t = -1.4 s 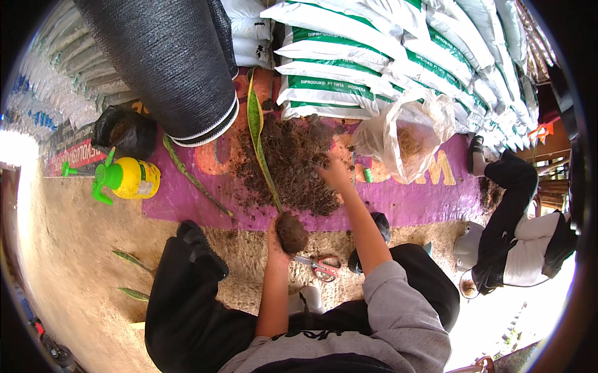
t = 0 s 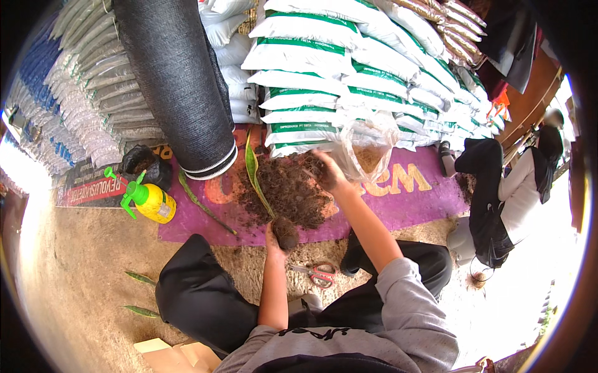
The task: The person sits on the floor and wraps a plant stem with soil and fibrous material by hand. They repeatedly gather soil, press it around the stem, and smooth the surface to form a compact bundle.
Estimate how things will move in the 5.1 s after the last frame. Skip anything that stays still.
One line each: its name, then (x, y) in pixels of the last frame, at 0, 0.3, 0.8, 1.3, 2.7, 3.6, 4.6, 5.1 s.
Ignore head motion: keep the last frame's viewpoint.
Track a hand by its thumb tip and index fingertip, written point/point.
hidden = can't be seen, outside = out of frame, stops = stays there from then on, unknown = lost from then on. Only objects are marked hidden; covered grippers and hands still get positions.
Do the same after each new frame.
clump of dark soil: (318, 170) (314, 146) (317, 185) hidden (304, 211) (307, 219) hidden hidden
right hand: (314, 152)/(306, 152) (305, 139)/(307, 134) (302, 160)/(296, 164) (286, 217)/(287, 211) (296, 220)/(296, 209) (301, 232)/(302, 211) (287, 224)/(284, 211) (286, 224)/(284, 213)

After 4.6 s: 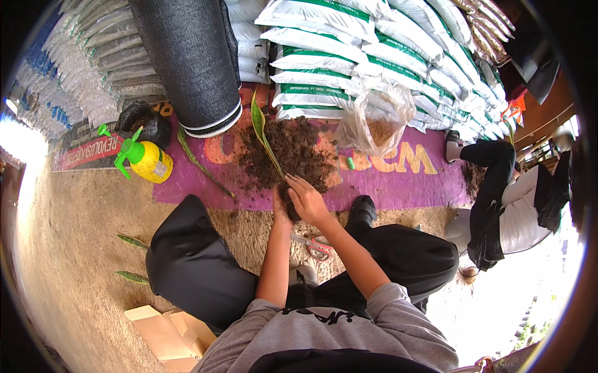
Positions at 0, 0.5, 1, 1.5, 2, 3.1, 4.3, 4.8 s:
right hand: (290, 190)/(288, 176) (289, 190)/(288, 178) (289, 188)/(289, 173) (286, 204)/(290, 181) (299, 199)/(303, 178) (283, 203)/(281, 183) (292, 193)/(290, 183) (305, 184)/(303, 179)

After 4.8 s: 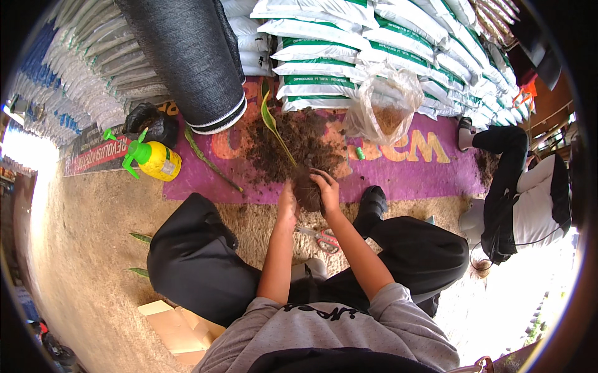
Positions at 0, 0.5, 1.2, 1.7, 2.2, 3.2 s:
snake plant leaf with soil ball: (306, 189) (296, 189) (288, 191) (286, 195) (288, 194) (283, 197)
left hand: (286, 176)/(301, 173) (281, 180)/(298, 171) (271, 179)/(285, 169) (273, 176)/(287, 169) (275, 177)/(288, 172) (269, 178)/(283, 174)
right hand: (311, 176)/(309, 171) (306, 178)/(303, 169) (275, 177)/(277, 171) (276, 177)/(283, 177) (287, 176)/(285, 171) (283, 185)/(282, 177)

